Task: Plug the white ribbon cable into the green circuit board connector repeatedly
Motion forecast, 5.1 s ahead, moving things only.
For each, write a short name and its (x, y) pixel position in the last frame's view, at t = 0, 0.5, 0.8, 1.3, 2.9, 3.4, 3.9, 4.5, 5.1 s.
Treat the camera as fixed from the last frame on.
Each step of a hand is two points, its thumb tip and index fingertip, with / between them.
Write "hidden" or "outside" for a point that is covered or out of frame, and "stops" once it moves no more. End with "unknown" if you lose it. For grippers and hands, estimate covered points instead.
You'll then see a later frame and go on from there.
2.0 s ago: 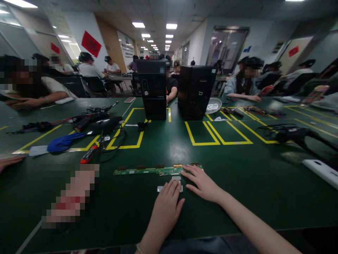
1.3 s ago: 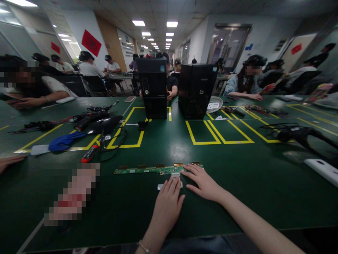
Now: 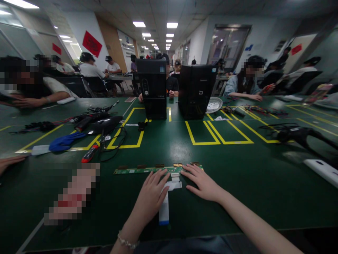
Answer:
long green circuit board: (158, 169) (158, 169) (158, 170) (191, 168) (277, 158) (283, 161) stops
white ribbon cable with blue tip: (167, 190) (165, 191) (166, 191) (191, 187) (263, 159) (263, 160) (236, 166) (198, 175) (161, 194)
left hand: (166, 186)/(170, 174) (142, 196)/(146, 187) (143, 194)/(147, 185) (143, 194)/(147, 185) (142, 194)/(147, 184) (143, 194)/(147, 184) (143, 194)/(147, 184) (142, 194)/(147, 185) (160, 202)/(168, 192)
right hand: (187, 187)/(180, 173) (183, 191)/(175, 178) (183, 196)/(174, 179) (210, 196)/(202, 180) (280, 167)/(285, 168) (278, 169)/(285, 166) unknown

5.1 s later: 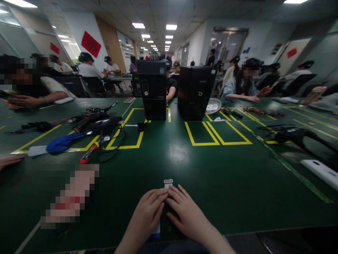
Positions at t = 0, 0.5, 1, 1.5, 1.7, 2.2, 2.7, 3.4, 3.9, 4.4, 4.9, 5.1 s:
long green circuit board: (283, 162) (283, 162) (284, 164) (258, 163) (255, 161) (226, 155) (175, 160) (155, 171) (159, 171) stops
left hand: (160, 203)/(168, 193) (163, 203)/(170, 193) (164, 203)/(170, 192) (164, 202)/(170, 192) (164, 202)/(170, 192) (164, 202)/(170, 192) (164, 202)/(170, 192) (165, 203)/(170, 193) (175, 204)/(179, 189) (183, 207)/(182, 188) stops
right hand: (170, 214)/(161, 198) (243, 177)/(244, 169) (284, 176)/(296, 175) (285, 177)/(288, 175) (284, 177)/(290, 177) (249, 171)/(252, 165) (200, 172)/(201, 160) (187, 181)/(181, 169) (185, 184)/(179, 172) (185, 188)/(180, 176) stops

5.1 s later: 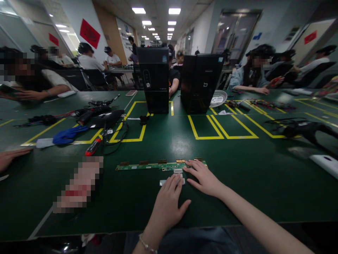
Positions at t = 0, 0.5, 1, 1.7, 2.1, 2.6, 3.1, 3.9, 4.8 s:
long green circuit board: (162, 166) (162, 166) (162, 166) (162, 165) (162, 165) (161, 165) (162, 165) (168, 165) (252, 159)
white ribbon cable with blue tip: (168, 185) (168, 185) (169, 185) (169, 184) (169, 184) (170, 184) (168, 186) (172, 187) (232, 159)
left hand: (188, 200)/(184, 179) (187, 197)/(184, 179) (185, 199)/(185, 179) (182, 198)/(185, 179) (185, 199)/(185, 179) (174, 183)/(178, 172) (147, 187)/(151, 180) stops
right hand: (189, 180)/(183, 170) (189, 180)/(183, 170) (189, 181)/(183, 170) (189, 182)/(183, 170) (189, 182)/(183, 170) (189, 180)/(183, 169) (187, 188)/(178, 175) (193, 194)/(183, 176) (247, 175)/(250, 165)

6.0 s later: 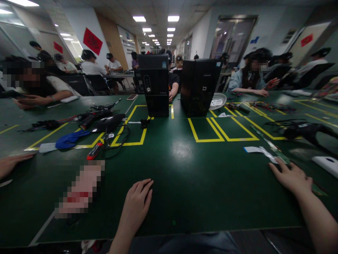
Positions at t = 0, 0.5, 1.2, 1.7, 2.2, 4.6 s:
long green circuit board: (279, 155) (279, 154) (280, 155) (280, 155) (280, 155) (265, 156)
white ribbon cable with blue tip: (258, 150) (257, 150) (260, 159) (261, 170) (187, 182) (165, 188)
left hand: (150, 190)/(153, 181) (150, 190)/(154, 182) (150, 190)/(154, 182) (150, 190)/(153, 181) (150, 189)/(153, 181) (169, 199)/(176, 189)
right hand: (271, 161)/(278, 160) (270, 161)/(277, 161) (271, 163)/(275, 159) (264, 166)/(261, 164) (197, 190)/(191, 178) (274, 185)/(281, 178)

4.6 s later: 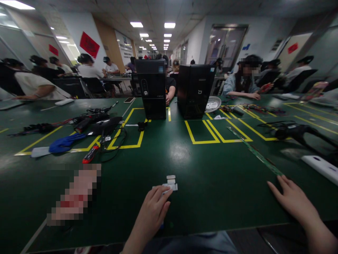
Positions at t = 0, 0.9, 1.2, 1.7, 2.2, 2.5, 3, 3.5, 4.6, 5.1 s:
long green circuit board: (259, 156) (175, 164) (162, 166) (157, 167) (159, 166) stops
white ribbon cable with blue tip: (162, 190) (162, 190) (162, 191) (162, 190) (162, 190) (161, 191) (167, 186) stops
left hand: (166, 201)/(173, 190) (167, 200)/(173, 191) (167, 200)/(173, 191) (168, 200)/(174, 191) (172, 198)/(178, 189) (176, 196)/(177, 184) (185, 195)/(183, 181) (186, 193)/(183, 179) stops
right hand: (268, 184)/(274, 177) (218, 181)/(210, 171) (203, 177)/(194, 168) (191, 170)/(184, 165) (187, 175)/(180, 166) stops

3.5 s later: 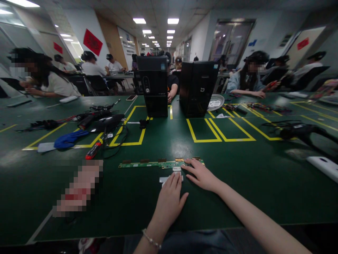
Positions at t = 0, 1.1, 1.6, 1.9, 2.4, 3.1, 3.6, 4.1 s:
left hand: (186, 191)/(184, 177) (187, 191)/(183, 177) (186, 190)/(183, 177) (187, 190)/(182, 176) (185, 191)/(182, 176) (180, 187)/(184, 177) (182, 190)/(184, 176) (179, 186)/(184, 174)

